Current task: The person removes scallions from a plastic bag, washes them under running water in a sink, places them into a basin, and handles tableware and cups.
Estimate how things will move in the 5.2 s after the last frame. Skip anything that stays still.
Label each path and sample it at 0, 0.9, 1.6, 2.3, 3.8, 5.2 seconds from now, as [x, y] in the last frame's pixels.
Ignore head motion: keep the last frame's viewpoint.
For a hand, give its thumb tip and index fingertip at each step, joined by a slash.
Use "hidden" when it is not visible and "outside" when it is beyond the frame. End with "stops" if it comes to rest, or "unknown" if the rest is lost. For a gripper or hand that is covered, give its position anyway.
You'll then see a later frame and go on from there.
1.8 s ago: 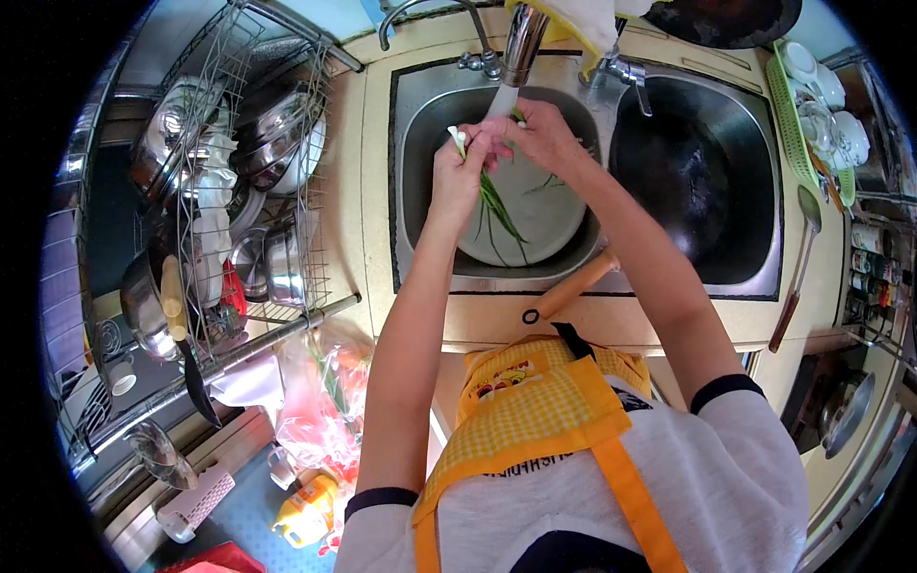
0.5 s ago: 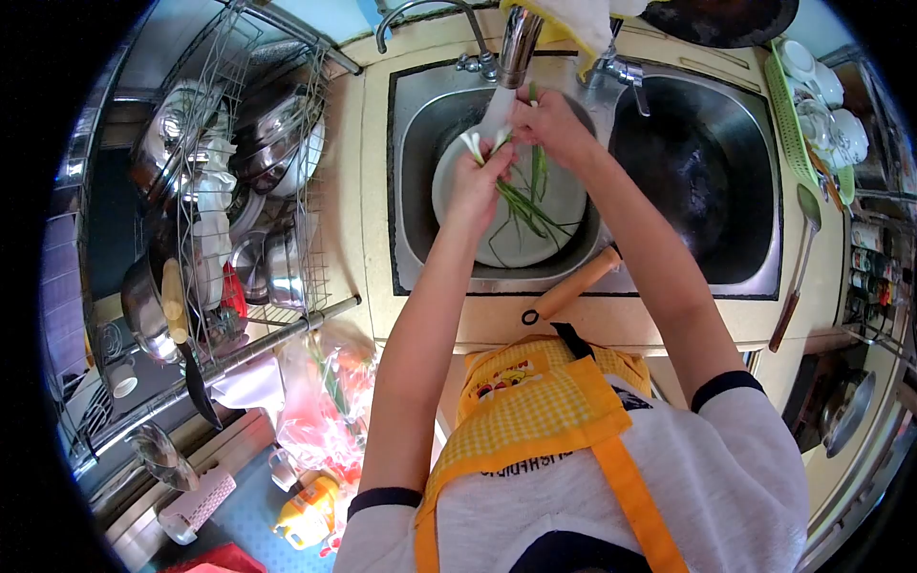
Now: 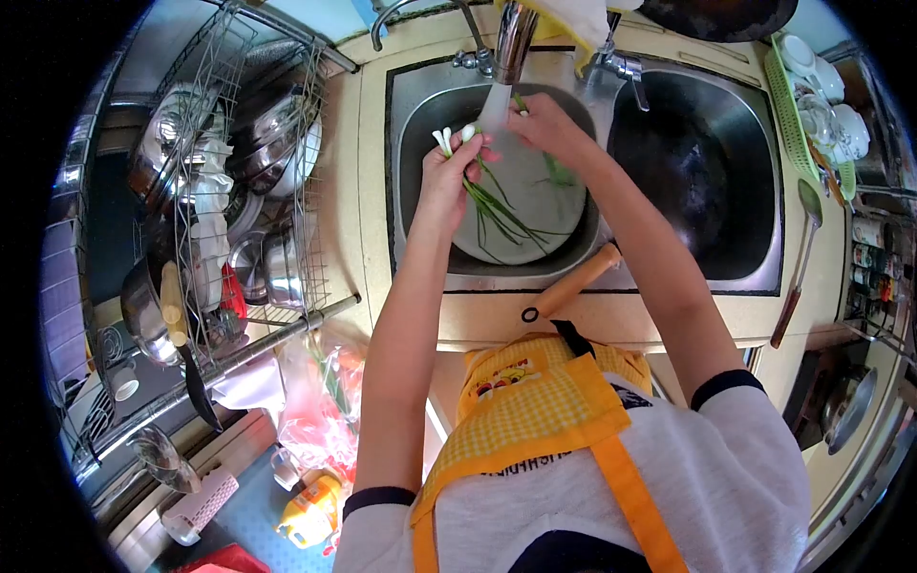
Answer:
bunch of green scallions: [487, 201] [494, 196] [488, 202] [482, 197] [501, 150] [546, 161]
left hand: [478, 138]/[485, 136] [486, 146]/[477, 144] [480, 149]/[472, 148] [479, 148]/[472, 143] [468, 75]/[485, 81] [484, 105]/[485, 100]
right hand: [497, 120]/[502, 125] [490, 122]/[485, 129] [499, 130]/[500, 127] [474, 123]/[467, 122] [497, 147]/[487, 146] [504, 139]/[497, 149]

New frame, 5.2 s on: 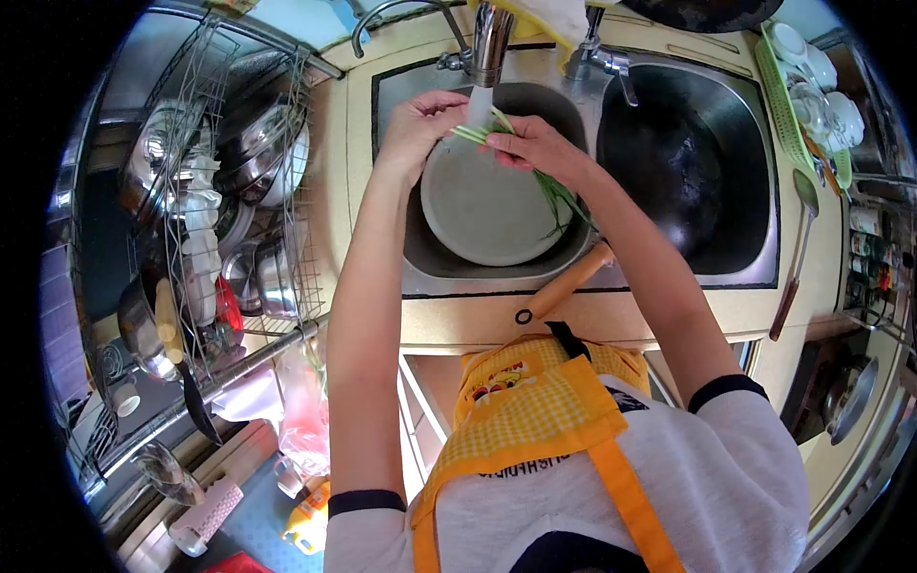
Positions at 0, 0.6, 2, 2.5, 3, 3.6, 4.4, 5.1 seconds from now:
bunch of green scallions: [533, 162] [507, 163] [500, 154] [509, 153] [515, 148] [517, 152] [490, 152] [484, 149]
left hand: [468, 108]/[469, 103] [465, 138]/[468, 114] [441, 112]/[445, 106] [437, 107]/[440, 110] [457, 119]/[462, 107] [435, 116]/[437, 110] [440, 125]/[462, 87] [461, 104]/[447, 69]
right hand: [489, 142]/[483, 151] [473, 141]/[471, 153] [456, 133]/[457, 148] [469, 123]/[464, 133] [476, 114]/[467, 124] [472, 120]/[470, 132] [456, 128]/[457, 138] [449, 117]/[442, 120]

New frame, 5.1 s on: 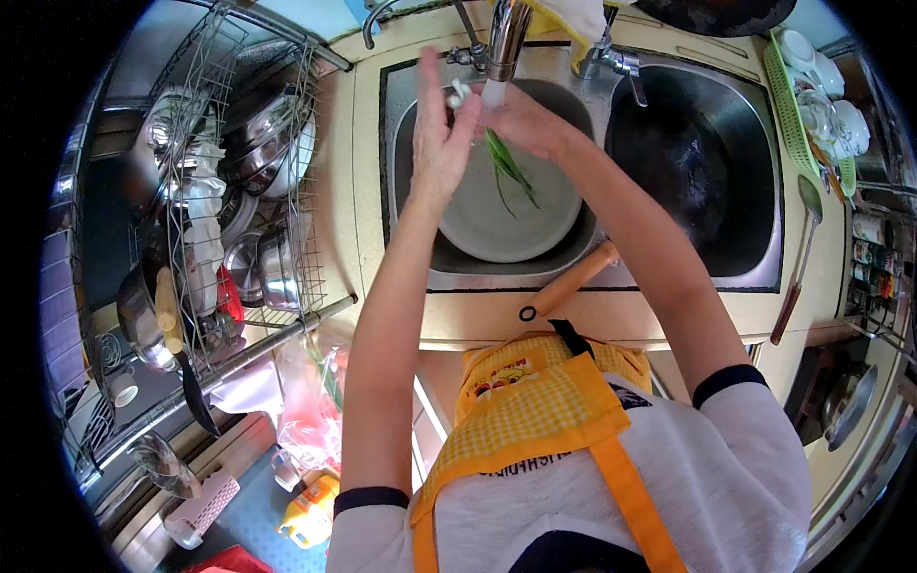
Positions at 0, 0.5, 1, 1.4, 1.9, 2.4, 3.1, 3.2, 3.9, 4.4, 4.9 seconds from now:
bunch of green scallions: [494, 143] [506, 129] [539, 94] [577, 98] [584, 100] [595, 99] [608, 91] [605, 91] [498, 151] [502, 141] [501, 153]
left hand: [473, 97]/[459, 63] [519, 108]/[526, 121] [499, 149]/[506, 160] [482, 172]/[495, 174] [472, 176]/[477, 182] [486, 148]/[496, 142] [484, 172]/[485, 163] [483, 178]/[480, 168] [467, 121]/[485, 116] [494, 138]/[502, 127] [484, 130]/[494, 124]
right hand: [460, 111]/[453, 113] [528, 57]/[510, 62] [604, 27]/[579, 32] [671, 37]/[645, 39] [679, 44]/[654, 46] [679, 35]/[656, 38] [693, 34]/[667, 36] [680, 35]/[655, 39] [481, 126]/[475, 123] [489, 104]/[486, 106] [494, 122]/[488, 115]

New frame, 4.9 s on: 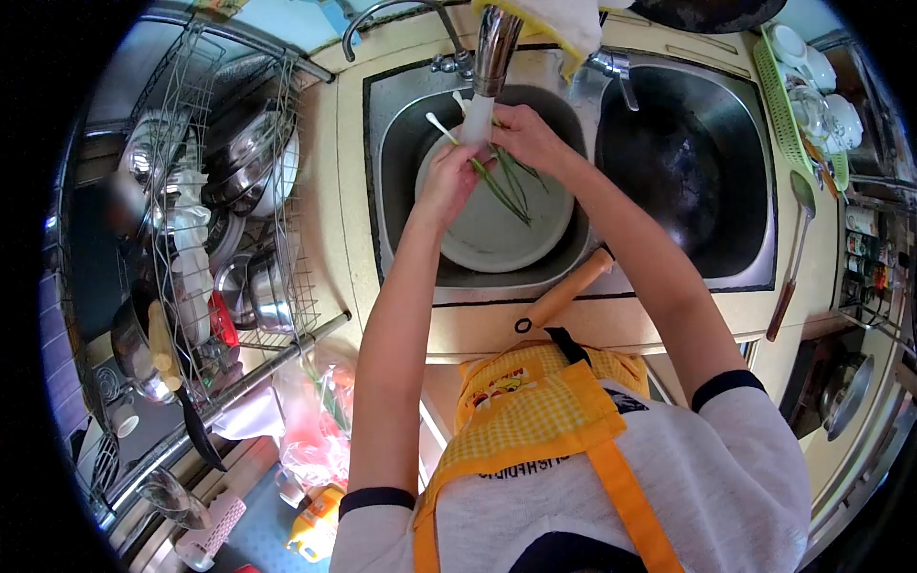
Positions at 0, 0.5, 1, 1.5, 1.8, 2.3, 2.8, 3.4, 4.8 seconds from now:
bunch of green scallions: [490, 165] [502, 176] [500, 169] [494, 160] [493, 167] [486, 164] [484, 168] [446, 124] [323, 177]
left hand: [472, 142]/[482, 135] [477, 150]/[481, 128] [479, 125]/[487, 119] [460, 104]/[486, 110] [444, 109]/[477, 109] [444, 128]/[467, 121] [455, 118]/[468, 117] [374, 63]/[405, 82] [225, 162]/[259, 165]
right hand: [481, 133]/[475, 126] [469, 158]/[467, 160] [481, 141]/[469, 158] [482, 144]/[480, 158] [483, 149]/[480, 158] [494, 145]/[495, 142] [470, 129]/[461, 108] [481, 163]/[482, 172] [520, 208]/[505, 213]

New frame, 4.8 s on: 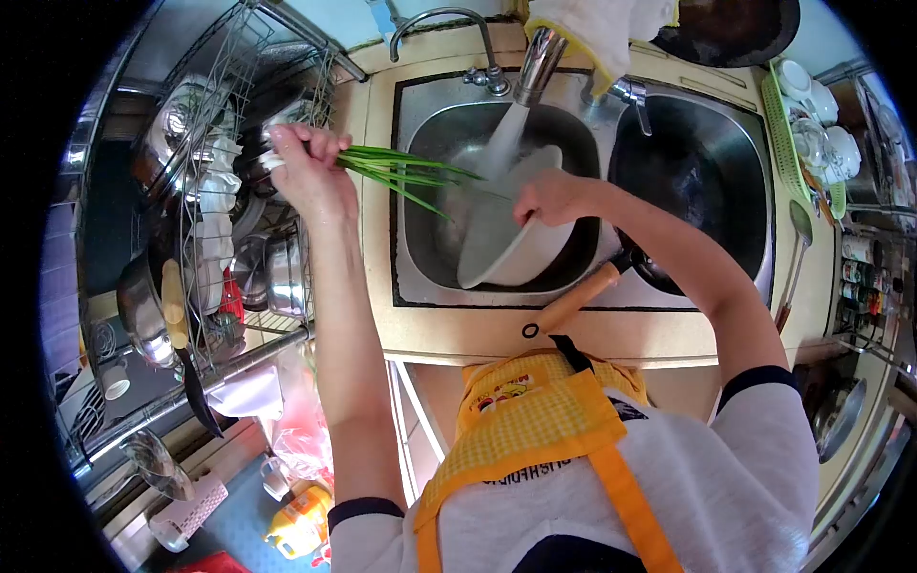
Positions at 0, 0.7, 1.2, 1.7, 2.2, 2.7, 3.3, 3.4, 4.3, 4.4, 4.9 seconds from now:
bunch of green scallions: [365, 160] [327, 148] [331, 160] [317, 167] [310, 186] [280, 176] [444, 179] [463, 189] [490, 225] [493, 216] [493, 216]
white round plastic basin: [513, 219] [505, 204] [508, 204] [501, 203] [497, 199] [505, 226] [512, 208] stops
left hand: [274, 129]/[305, 139] [205, 141]/[244, 141] [214, 147]/[250, 149] [210, 155]/[242, 160] [203, 178]/[236, 179] [161, 188]/[198, 182] [373, 140]/[401, 155] [416, 136]/[437, 155] [492, 156]/[493, 151] [488, 155]/[494, 151] [473, 134]/[487, 134]
right hand: [537, 217]/[523, 221] [567, 242]/[556, 245] [479, 117]/[485, 120] [456, 272]/[455, 246] [475, 266]/[468, 252] [586, 173]/[563, 170] [552, 255]/[542, 253] [552, 253]/[543, 250] [523, 225]/[516, 220] [504, 182]/[494, 174] [510, 136]/[483, 138]

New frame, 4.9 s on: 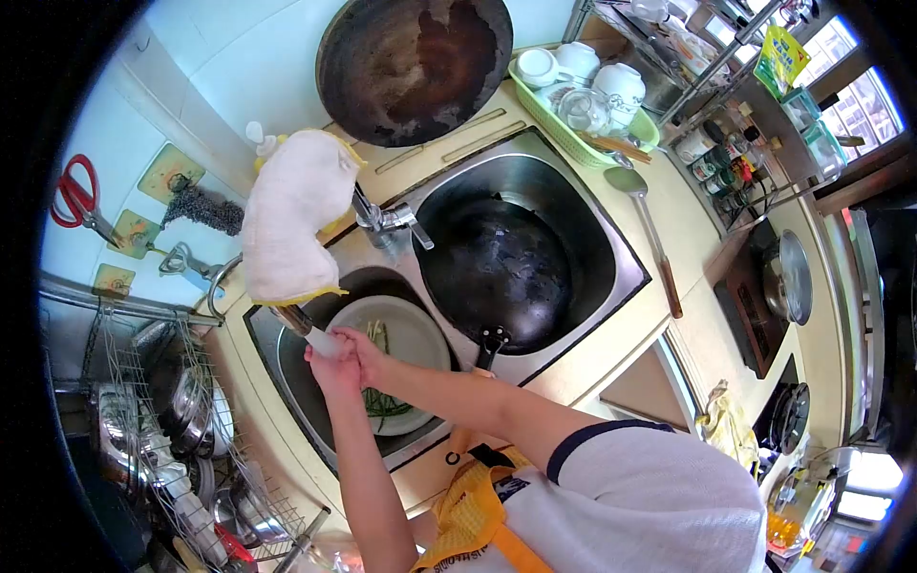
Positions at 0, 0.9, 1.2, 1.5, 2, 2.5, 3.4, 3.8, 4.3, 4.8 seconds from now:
clear glass cup with flower print: [582, 110] [582, 110] [582, 110] [582, 110] [582, 110] [582, 110] [580, 110] [585, 111] [595, 162] [572, 209]
left hand: [312, 337]/[321, 332] [355, 402]/[354, 391] [362, 417]/[352, 403] [392, 444]/[372, 413] [417, 398]/[403, 379] [440, 256]/[436, 236] [503, 281]/[511, 259] [561, 258]/[567, 240] [637, 179]/[634, 164] [589, 217]/[597, 221]
right hand: [335, 325]/[317, 342] [330, 353]/[325, 352] [358, 361]/[347, 348] [392, 397]/[370, 380] [443, 380]/[429, 365] [595, 262]/[582, 251] [610, 90]/[611, 101] [617, 101]/[621, 104] [644, 151]/[645, 130] [625, 250]/[625, 237]

